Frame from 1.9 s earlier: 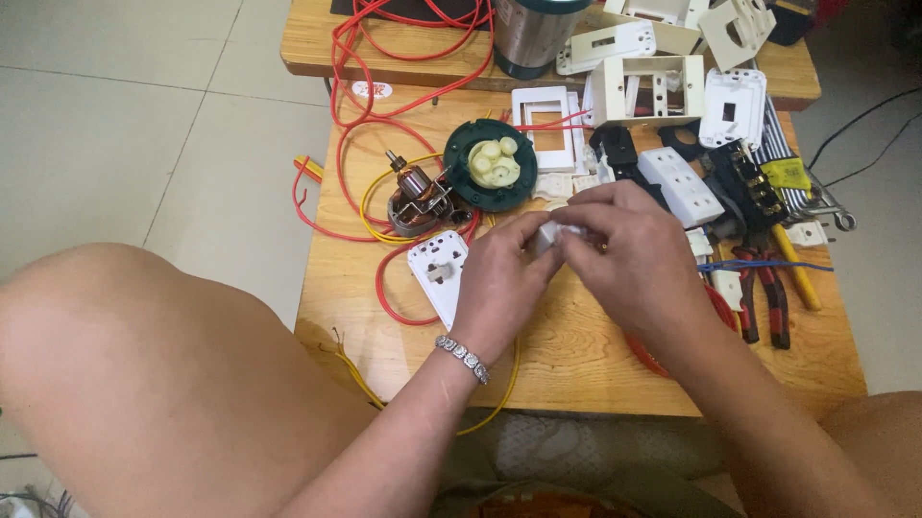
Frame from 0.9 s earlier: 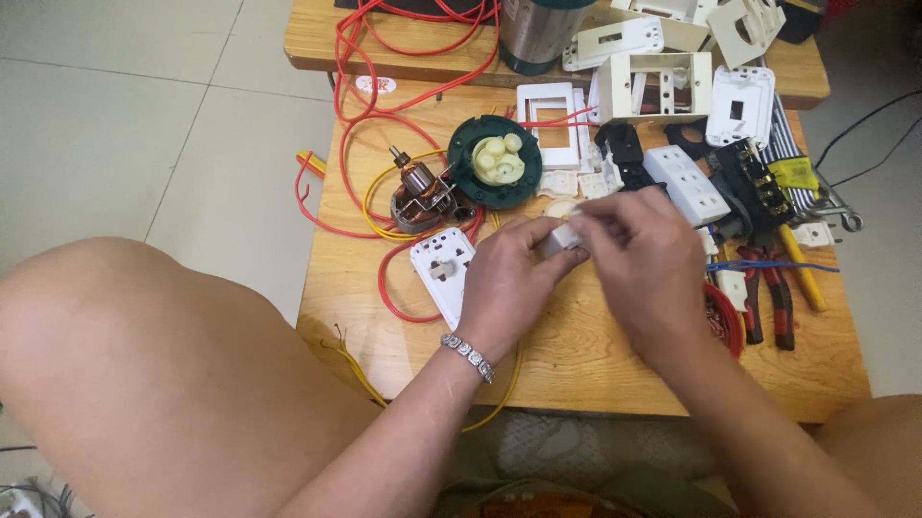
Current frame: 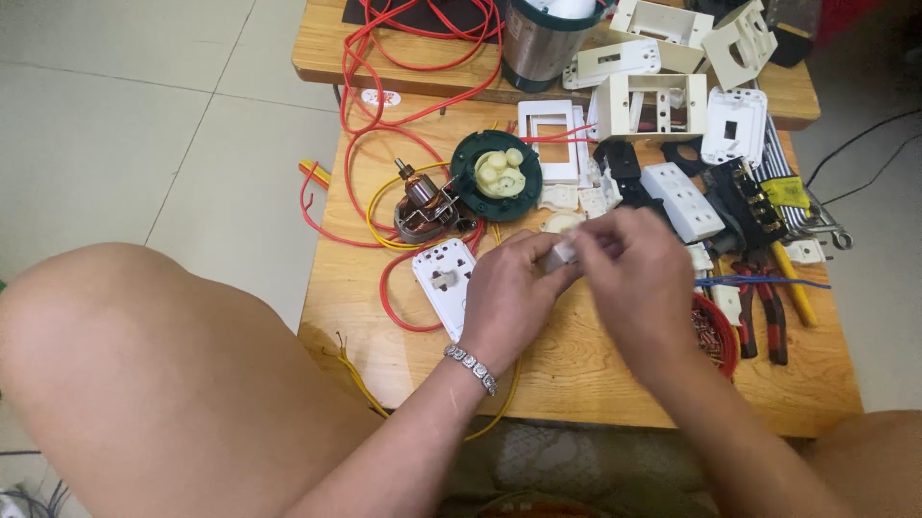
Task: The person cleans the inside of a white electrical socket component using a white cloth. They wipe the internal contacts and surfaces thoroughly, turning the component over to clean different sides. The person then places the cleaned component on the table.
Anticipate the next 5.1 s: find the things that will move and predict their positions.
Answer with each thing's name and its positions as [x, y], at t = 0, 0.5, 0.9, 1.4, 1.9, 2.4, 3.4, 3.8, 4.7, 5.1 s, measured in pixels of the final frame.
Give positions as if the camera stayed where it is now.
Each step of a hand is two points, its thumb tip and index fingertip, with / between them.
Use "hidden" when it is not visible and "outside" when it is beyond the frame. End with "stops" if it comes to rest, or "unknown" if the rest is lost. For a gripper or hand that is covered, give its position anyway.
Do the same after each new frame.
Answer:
small white cloth wad: [571, 237] [593, 223] [567, 236] [563, 233] [573, 244] [585, 233] [591, 241] [568, 237] [580, 252] [575, 254]
left hand: [575, 273]/[570, 252] [554, 260]/[548, 207] [550, 269]/[548, 228] [551, 262]/[538, 227] [551, 268]/[543, 231] [556, 270]/[543, 234] [557, 274]/[548, 237] stops
right hand: [573, 242]/[587, 238] [601, 208]/[603, 203] [572, 227]/[578, 227] [575, 240]/[571, 230] [586, 250]/[580, 241] [596, 232]/[592, 212] [589, 246]/[596, 240] [570, 245]/[577, 238] [578, 255]/[585, 245] [574, 254]/[581, 245]

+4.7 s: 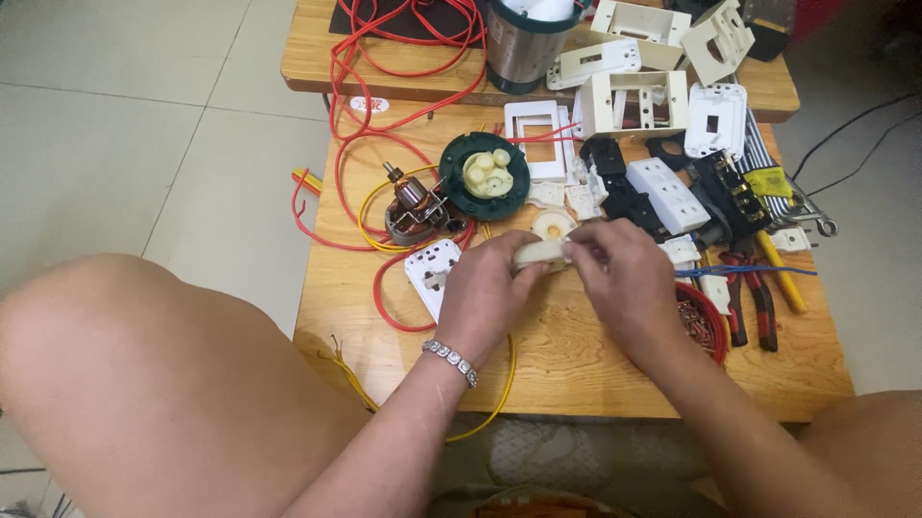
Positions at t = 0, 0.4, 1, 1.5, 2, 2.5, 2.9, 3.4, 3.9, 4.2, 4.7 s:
small white cloth wad: [568, 248] [563, 249] [578, 240] [572, 252] [579, 250] [578, 257] [590, 251] [555, 243] [530, 242] [548, 249] [545, 263]
left hand: [540, 271]/[537, 242] [540, 268]/[534, 240] [546, 283]/[534, 238] stops
right hand: [566, 251]/[572, 240] [561, 250]/[568, 241] [596, 238]/[586, 231] [579, 247]/[577, 242] [585, 252]/[581, 234] [581, 263]/[578, 246] [593, 255]/[595, 250] [556, 249]/[558, 243] [531, 252]/[532, 241] [553, 257]/[551, 250] [545, 265]/[544, 260]

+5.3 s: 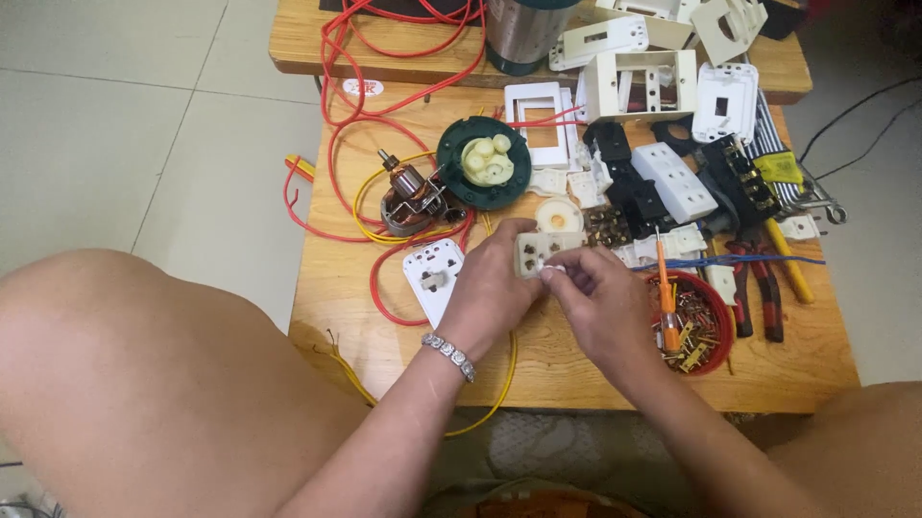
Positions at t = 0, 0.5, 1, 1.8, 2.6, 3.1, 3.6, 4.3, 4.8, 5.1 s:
small white cloth wad: [552, 269] [552, 266] [558, 246] [561, 260] [548, 227] [546, 248] [551, 234] [557, 241] [574, 259] [561, 234]
right hand: [548, 278]/[550, 270] [546, 274]/[551, 269] [552, 254]/[560, 252] [561, 257]/[561, 254] [542, 234]/[544, 219] [542, 252]/[539, 241] [545, 239]/[546, 229] [558, 242]/[561, 236] [567, 262]/[569, 255] [568, 231]/[566, 226]

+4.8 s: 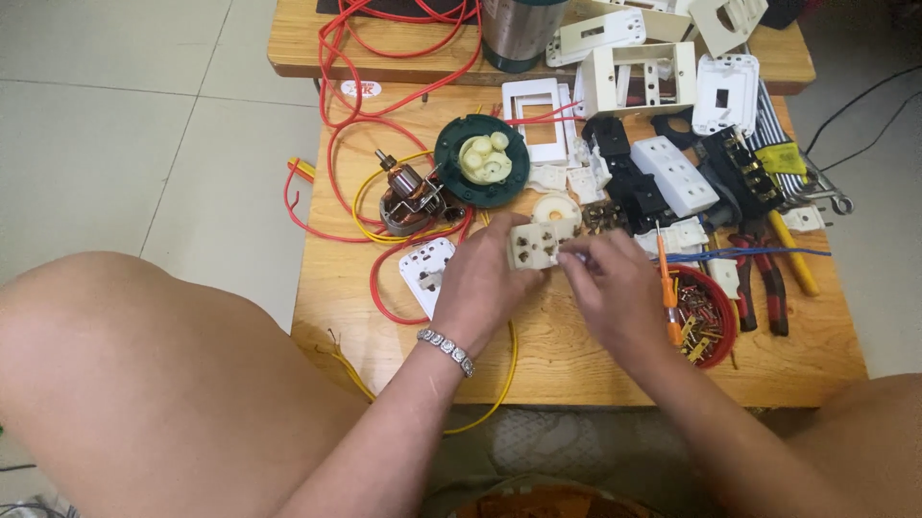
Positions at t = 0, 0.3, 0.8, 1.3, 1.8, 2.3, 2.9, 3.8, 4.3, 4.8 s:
small white cloth wad: [571, 258] [556, 233] [551, 229] [531, 232] [543, 224] [522, 254] [534, 266] [553, 267] [568, 246] [587, 267]
left hand: [536, 282]/[523, 223] [534, 280]/[523, 222] [535, 279]/[530, 222] [531, 274]/[530, 225] [539, 272]/[529, 226] [529, 262]/[527, 228] [541, 277]/[530, 233] [547, 285]/[534, 232] [551, 287]/[539, 233] [549, 283]/[528, 229]
right hand: [563, 260]/[565, 253] [563, 230]/[561, 225] [548, 235]/[553, 229] [535, 237]/[540, 230] [541, 226]/[544, 221] [525, 257]/[524, 249] [540, 266]/[538, 257] [558, 273]/[558, 260] [563, 249]/[570, 239] [592, 274]/[594, 259]

